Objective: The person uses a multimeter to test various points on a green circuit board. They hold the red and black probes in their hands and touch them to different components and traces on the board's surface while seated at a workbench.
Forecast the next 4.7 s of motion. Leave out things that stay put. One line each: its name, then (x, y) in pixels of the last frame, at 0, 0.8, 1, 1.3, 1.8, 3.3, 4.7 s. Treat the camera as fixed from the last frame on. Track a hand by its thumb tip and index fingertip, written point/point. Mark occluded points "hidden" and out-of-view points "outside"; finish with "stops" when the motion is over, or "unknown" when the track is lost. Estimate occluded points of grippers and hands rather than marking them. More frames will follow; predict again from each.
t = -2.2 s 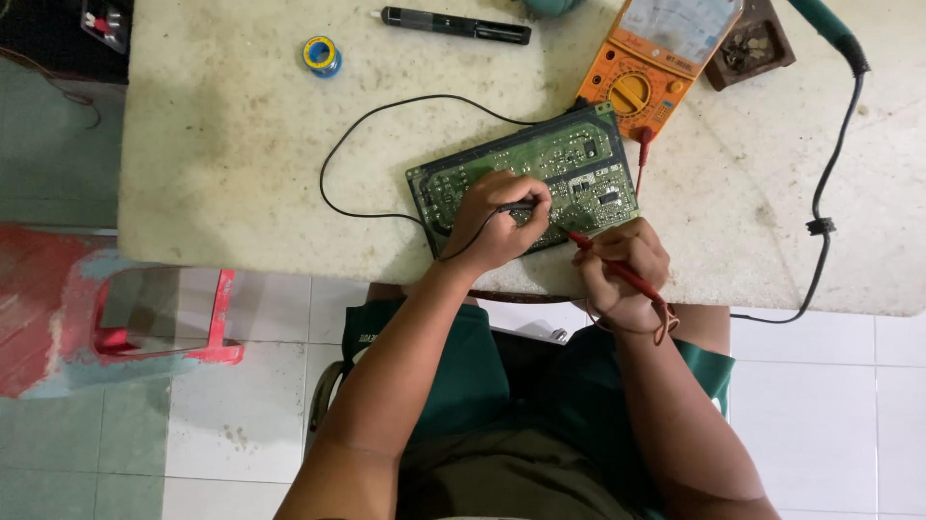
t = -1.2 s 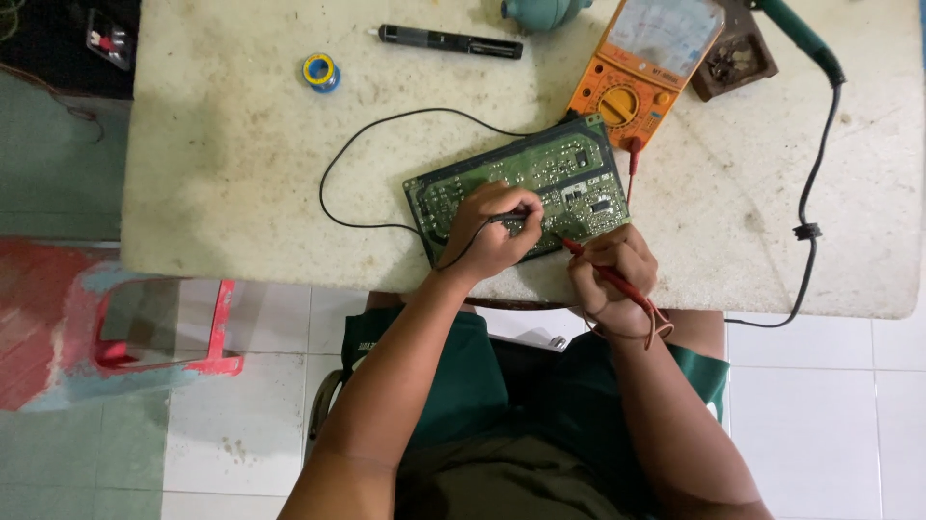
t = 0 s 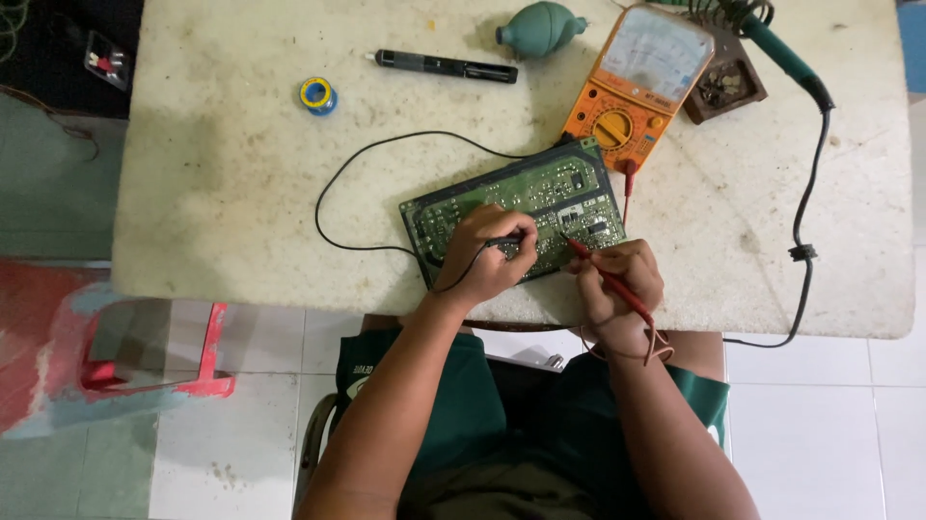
black multimeter probe: (505, 240) (506, 238) (505, 239) (496, 232) (501, 232) (498, 234) (484, 239)
left hand: (533, 237)/(534, 238) (533, 231)/(535, 236) (534, 233)/(536, 236) (523, 224)/(527, 225) (528, 223)/(532, 225) (524, 223)/(528, 223) (512, 230)/(512, 229)

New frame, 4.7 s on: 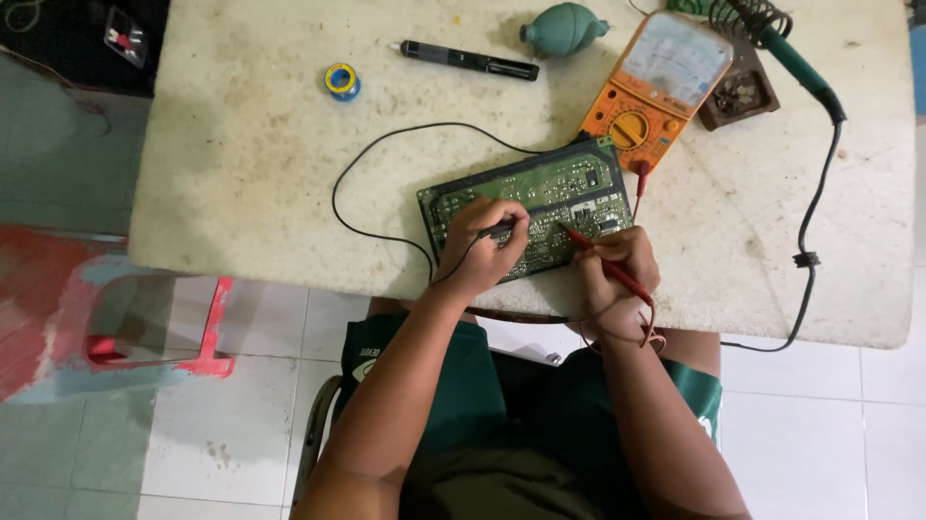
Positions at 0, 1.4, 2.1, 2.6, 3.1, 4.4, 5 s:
black multimeter probe: (499, 228) (499, 228) (502, 226) (476, 218) (486, 229) (492, 232) (494, 232)
left hand: (527, 221)/(527, 220) (528, 220)/(529, 219) (528, 218)/(528, 219) (510, 208)/(513, 209) (512, 222)/(515, 220) stops
right hand: (599, 250)/(602, 257) (579, 251)/(587, 260) (583, 249)/(593, 261) stops

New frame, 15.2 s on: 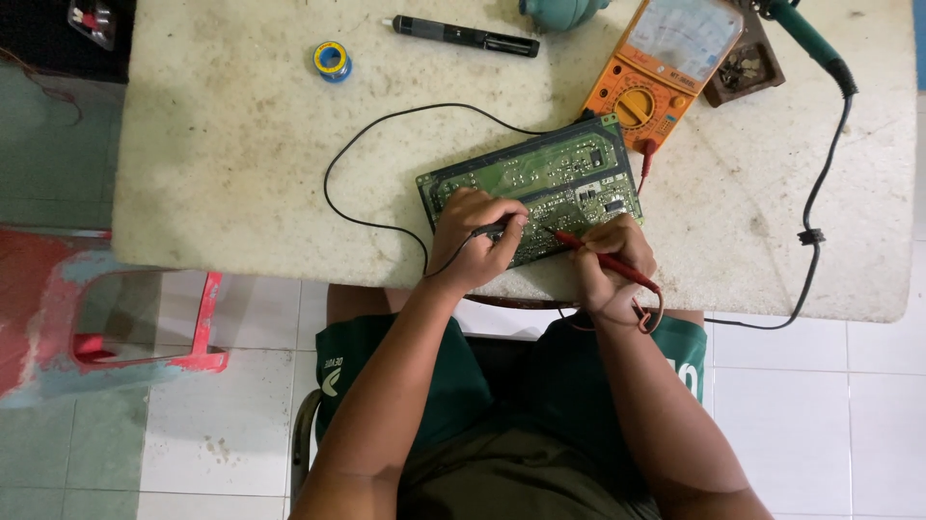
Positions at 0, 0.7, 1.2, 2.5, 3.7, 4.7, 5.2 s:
red multimeter probe: (608, 260) (601, 263) (594, 261) (593, 260) (576, 297) (565, 292) (564, 291)
black multimeter probe: (492, 228) (491, 228) (490, 228) (480, 245) (454, 269) (462, 270) (459, 248)
left hand: (523, 216)/(528, 213) (524, 216)/(527, 215) (523, 214)/(529, 214) (513, 224)/(508, 225) (485, 251)/(487, 255) (487, 253)/(493, 256) (483, 230)/(491, 232)
right hand: (578, 247)/(595, 254) (573, 252)/(587, 259) (567, 246)/(579, 255) (564, 245)/(578, 254) (560, 278)/(568, 293) (545, 277)/(551, 286) (547, 275)/(553, 286)

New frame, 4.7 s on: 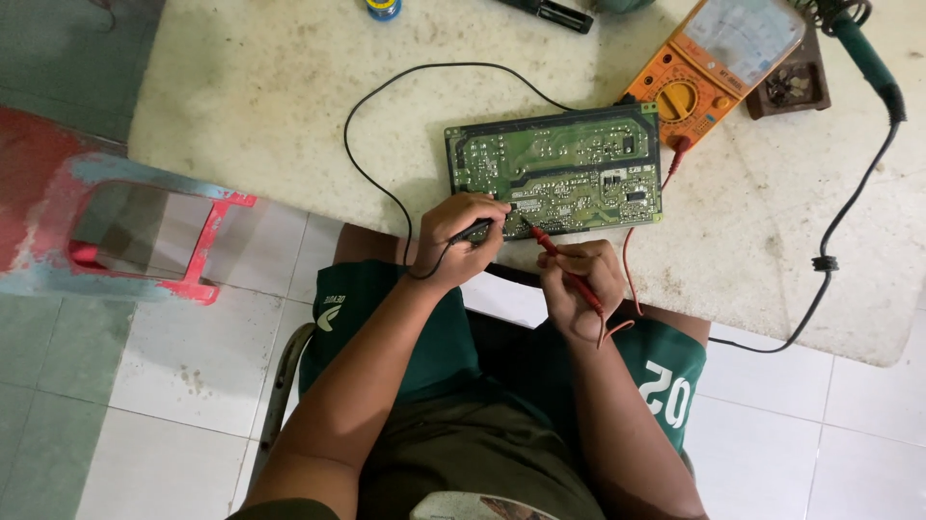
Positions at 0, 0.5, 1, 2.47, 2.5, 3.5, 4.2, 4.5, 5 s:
black multimeter probe: (473, 228) (475, 206) (479, 207) (484, 217) stops
left hand: (502, 216)/(507, 220) (503, 192)/(511, 195) (507, 196)/(512, 200) (518, 203)/(519, 203) (519, 204)/(520, 203) (519, 204)/(522, 203) stops

